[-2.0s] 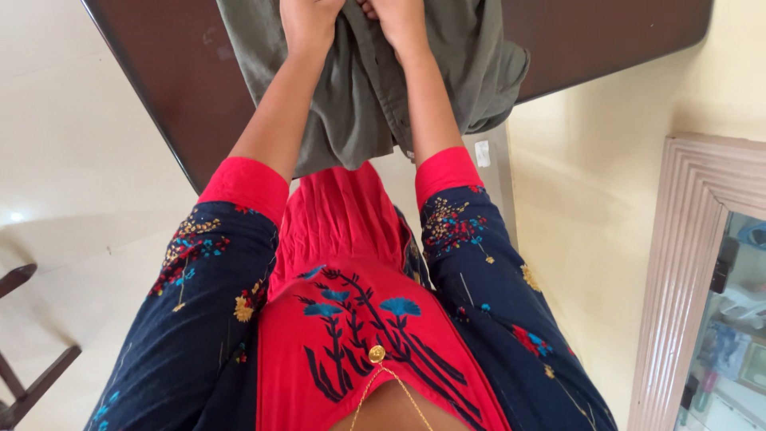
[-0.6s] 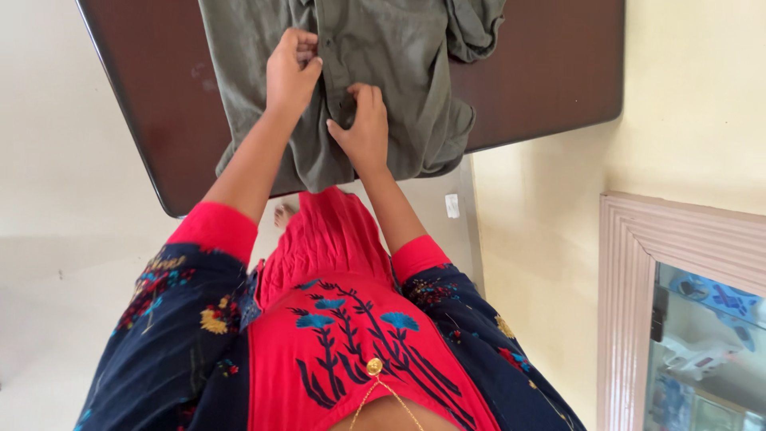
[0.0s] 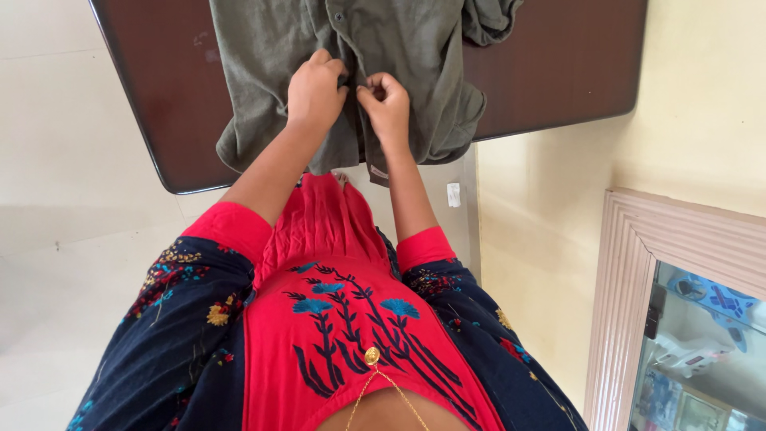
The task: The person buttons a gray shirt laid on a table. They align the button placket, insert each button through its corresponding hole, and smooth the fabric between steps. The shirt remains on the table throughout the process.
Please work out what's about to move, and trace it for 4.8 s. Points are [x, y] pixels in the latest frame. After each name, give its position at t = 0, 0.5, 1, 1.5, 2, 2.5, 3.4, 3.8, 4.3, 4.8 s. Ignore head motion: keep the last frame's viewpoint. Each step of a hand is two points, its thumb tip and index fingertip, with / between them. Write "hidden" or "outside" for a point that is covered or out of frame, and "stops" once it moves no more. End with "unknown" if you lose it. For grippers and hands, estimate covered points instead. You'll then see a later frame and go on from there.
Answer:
gray-green button-up shirt: [353, 48] [355, 44] [355, 46] [353, 44] [353, 45] [353, 44] [352, 62] [349, 68] [345, 81] [344, 85]
left hand: [342, 89]/[343, 75] [349, 86]/[344, 81] [351, 82]/[347, 77] [351, 79]/[349, 75] [352, 76]/[344, 76] [357, 80]/[347, 80] [353, 141]/[351, 121] [342, 162]/[342, 155] [348, 181]/[347, 176] [350, 182]/[347, 175]
right hand: [360, 88]/[365, 88] [362, 88]/[359, 84] [364, 87]/[362, 84] [367, 84]/[364, 83] [363, 79]/[363, 82] [369, 76]/[369, 82] [362, 152]/[374, 129] [390, 130]/[390, 124] [390, 136]/[387, 120] [391, 156]/[387, 124]

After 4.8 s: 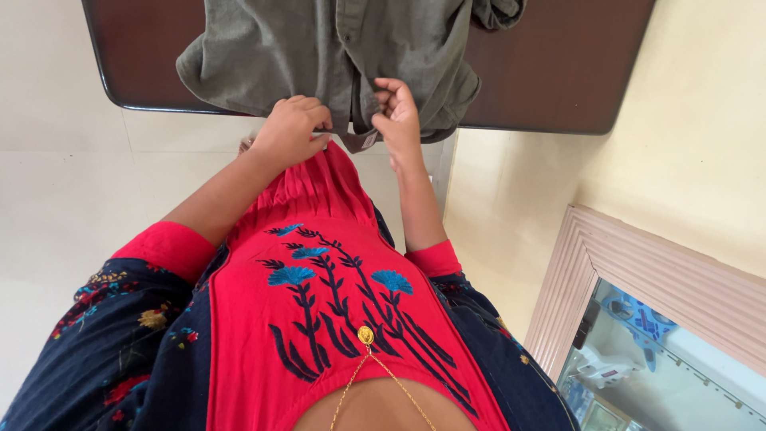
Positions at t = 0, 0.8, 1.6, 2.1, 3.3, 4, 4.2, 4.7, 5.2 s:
gray-green button-up shirt: [339, 24] outside outside outside outside outside outside outside outside
left hand: [325, 135]/[324, 127] [333, 110]/[320, 114] [318, 93]/[305, 98] outside outside outside outside outside outside
right hand: [374, 118]/[377, 82] [335, 128]/[344, 101] [378, 28]/[385, 13] outside outside outside outside outside outside

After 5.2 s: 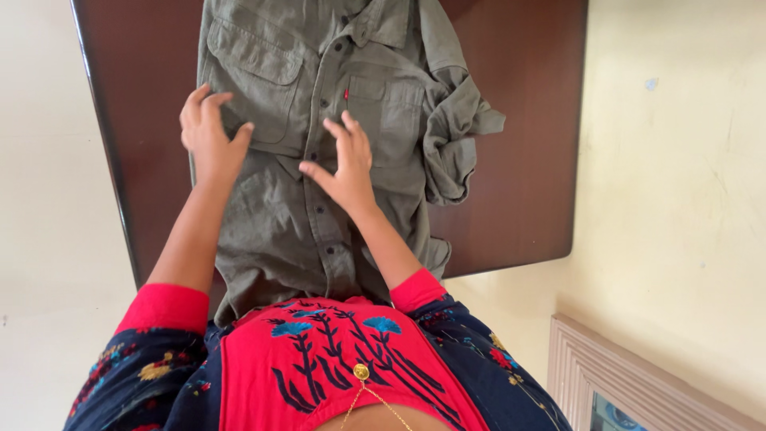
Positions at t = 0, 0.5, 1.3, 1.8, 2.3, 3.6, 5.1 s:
gray-green button-up shirt: [321, 141] [321, 141] [321, 138] [320, 138] [320, 138] [319, 147] [317, 162]
left hand: [251, 130]/[229, 98] [249, 133]/[236, 109] [330, 53]/[315, 45] [327, 51]/[315, 48] [322, 73]/[317, 58] [316, 138]/[306, 128] [314, 208]/[305, 205]
right hand: [303, 165]/[330, 123] [316, 162]/[332, 140] [335, 54]/[335, 54] [333, 52]/[337, 58] [346, 87]/[344, 75] [335, 149]/[334, 144] [321, 215]/[325, 208]

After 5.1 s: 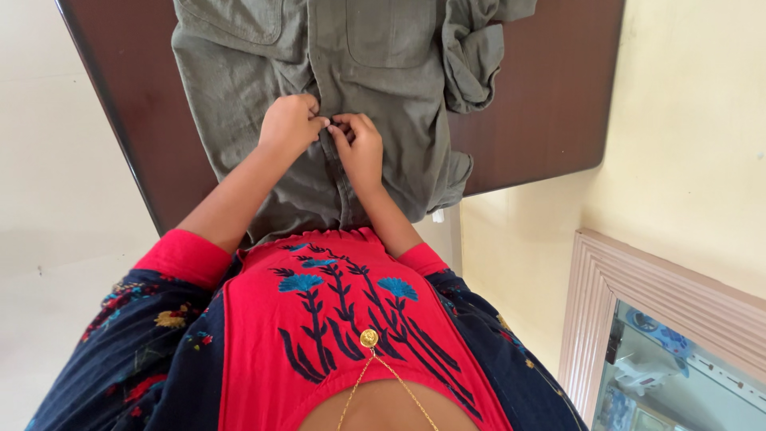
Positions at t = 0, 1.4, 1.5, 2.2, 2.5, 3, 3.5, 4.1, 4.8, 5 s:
gray-green button-up shirt: [323, 66] [339, 125] [339, 128] [340, 109] [332, 77] [334, 64] [326, 54] stops
left hand: [325, 124]/[314, 122] [342, 159]/[328, 148] [341, 159]/[331, 153] [352, 163]/[337, 167] [347, 164]/[334, 170] [332, 89]/[328, 71] [327, 2]/outside outside outside outside
right hand: [334, 130]/[337, 122] [350, 167]/[352, 154] [349, 167]/[352, 157] [357, 162]/[356, 161] [352, 177]/[349, 166] [381, 34]/[373, 29] outside outside outside outside

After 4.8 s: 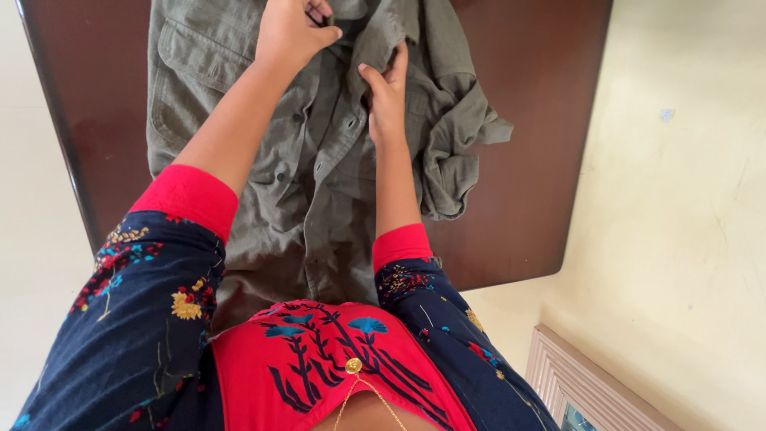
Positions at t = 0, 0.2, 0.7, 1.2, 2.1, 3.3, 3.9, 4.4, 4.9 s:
left hand: [340, 36]/[326, 18] [343, 44]/[340, 10] [321, 75]/[314, 67] [309, 35]/[303, 28] [303, 43]/[301, 37] [318, 61]/[315, 53] [319, 59]/[317, 52] [317, 56]/[305, 37] [309, 48]/[294, 41]
right hand: [365, 67]/[394, 32] [365, 63]/[399, 23] [355, 43]/[382, 17] [394, 18]/[419, 4] [338, 51]/[357, 38] [327, 59]/[335, 50] [327, 61]/[335, 54] [322, 56]/[329, 56] [326, 50]/[340, 53]

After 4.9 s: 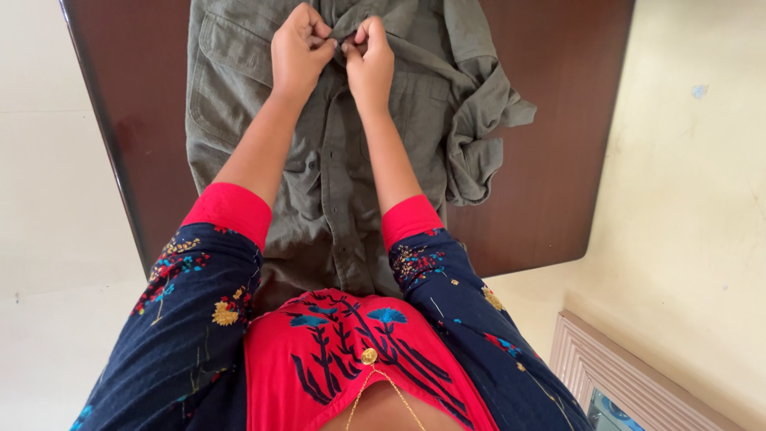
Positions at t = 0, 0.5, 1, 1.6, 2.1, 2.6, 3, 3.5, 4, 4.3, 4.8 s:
gray-green button-up shirt: [330, 139] [331, 141] [330, 139] [329, 140] [329, 139] [334, 149] [334, 149] [334, 149] [329, 154] stops
left hand: [333, 40]/[319, 33] [333, 47]/[318, 38] [335, 43]/[320, 37] [331, 45]/[313, 27] [329, 35]/[320, 19] [311, 128]/[301, 88] [310, 126]/[302, 86] [313, 126]/[304, 85] [311, 125]/[302, 85] [310, 124]/[301, 84] [323, 109]/[324, 100]
right hand: [348, 41]/[363, 43] [338, 48]/[356, 43] [343, 45]/[362, 37] [348, 43]/[366, 35] [353, 44]/[365, 31] [315, 153]/[349, 108] [329, 152]/[345, 112] [318, 120]/[348, 104] [339, 130]/[345, 129] [331, 138]/[338, 137] [325, 117]/[341, 111]

